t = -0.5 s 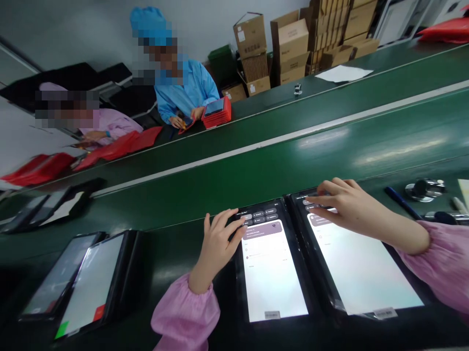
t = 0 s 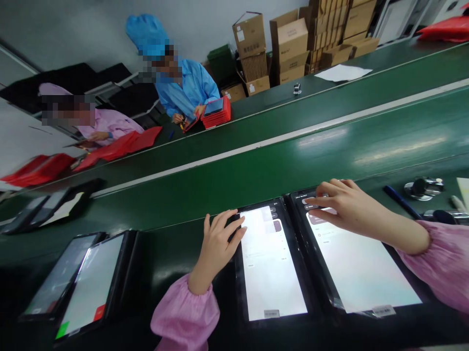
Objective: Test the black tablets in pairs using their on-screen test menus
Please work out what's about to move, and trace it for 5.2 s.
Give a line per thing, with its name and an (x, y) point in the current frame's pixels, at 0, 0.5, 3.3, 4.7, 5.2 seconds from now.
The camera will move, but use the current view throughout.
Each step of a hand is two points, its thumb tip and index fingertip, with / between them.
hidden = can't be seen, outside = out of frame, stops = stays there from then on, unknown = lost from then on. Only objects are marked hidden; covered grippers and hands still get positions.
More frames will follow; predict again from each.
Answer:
black tablet: (271, 261) (271, 261) (248, 175) (293, 163) (293, 163)
black tablet: (355, 253) (355, 253) (301, 157) (338, 150) (338, 150)
clear protective film: hidden hidden hidden (338, 292) (334, 260)
left hand: (239, 227)/(243, 222) (268, 223)/(266, 211) (231, 165)/(235, 169) unknown
right hand: (311, 209)/(306, 206) (311, 208)/(305, 204) (315, 140)/(309, 145) (422, 346)/outside unknown

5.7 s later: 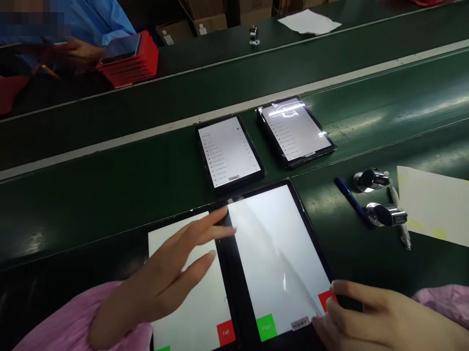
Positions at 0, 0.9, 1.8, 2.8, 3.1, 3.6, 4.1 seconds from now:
clear protective film: (270, 261) (249, 163) (245, 160) (258, 156) (264, 176) (284, 250) (284, 250)
clear protective film: hidden hidden hidden (195, 299) outside (180, 331) (180, 297)
left hand: (209, 249)/(234, 218) (163, 222)/(170, 210) (201, 215)/(202, 210) (171, 282)/(181, 271) outside unknown

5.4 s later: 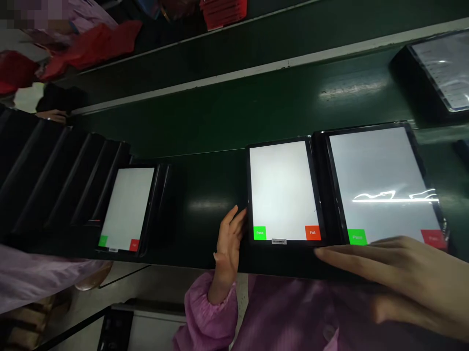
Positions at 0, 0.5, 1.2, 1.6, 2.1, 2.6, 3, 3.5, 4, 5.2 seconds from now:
black tablet: (383, 188) (383, 188) (383, 188) (374, 197) (383, 192) (382, 192) (381, 195) (384, 198) stops
left hand: (219, 252)/(237, 206) (244, 202)/(233, 187) (242, 167)/(235, 156) (241, 128)/(255, 139) (250, 132)/(260, 143) (251, 131)/(258, 147) (252, 132)/(259, 146) (246, 178)/(242, 171) (253, 226)/(240, 204) (258, 167)/(259, 158)
right hand: (360, 288)/(319, 245) (411, 238)/(384, 225) (443, 147)/(416, 127) (427, 93)/(372, 128) (428, 93)/(391, 127) (432, 91)/(390, 129) (433, 90)/(390, 130) (455, 137)/(442, 146) (414, 243)/(388, 240) (351, 150)/(337, 150)

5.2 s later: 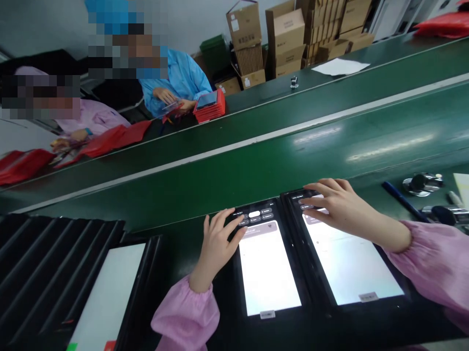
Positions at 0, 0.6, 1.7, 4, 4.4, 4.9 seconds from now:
black tablet: (267, 260) (267, 260) (265, 258) (235, 188) (252, 163) (252, 163)
black tablet: (347, 248) (347, 248) (341, 243) hidden (301, 151) (301, 151)
left hand: (241, 227)/(243, 217) (238, 230)/(241, 217) (243, 222)/(234, 202) (216, 189)/(227, 192) (228, 177)/(230, 178) (250, 203)/(253, 207)
right hand: (306, 207)/(301, 203) (309, 206)/(302, 202) (347, 199)/(332, 173) unknown

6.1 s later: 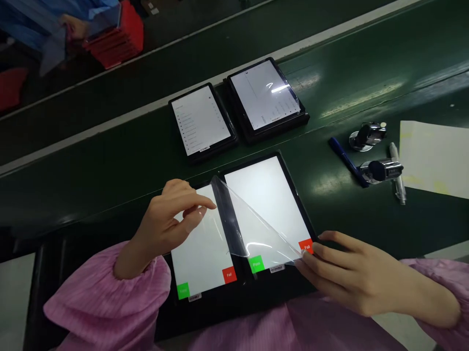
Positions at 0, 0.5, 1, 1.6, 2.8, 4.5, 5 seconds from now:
clear protective film: (253, 232) (255, 227) (253, 235) (266, 211) (250, 137) (267, 214) (267, 214)
left hand: (203, 205)/(214, 213) (215, 193)/(227, 196) (201, 200)/(218, 200) (211, 177)/(223, 167) (204, 187)/(209, 180) unknown
right hand: (315, 269)/(301, 267) (294, 254)/(277, 253) (279, 141)/(282, 147) (268, 197)/(271, 207) (274, 133)/(280, 135) unknown

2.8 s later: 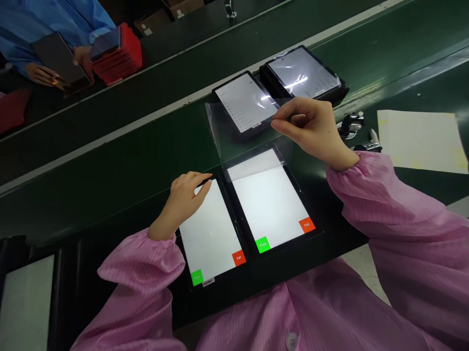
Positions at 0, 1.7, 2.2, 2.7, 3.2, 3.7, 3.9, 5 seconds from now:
clear protective film: (248, 132) (269, 198) stops
clear protective film: hidden hidden hidden (189, 278) (182, 282) (209, 232) (208, 218) (179, 168)

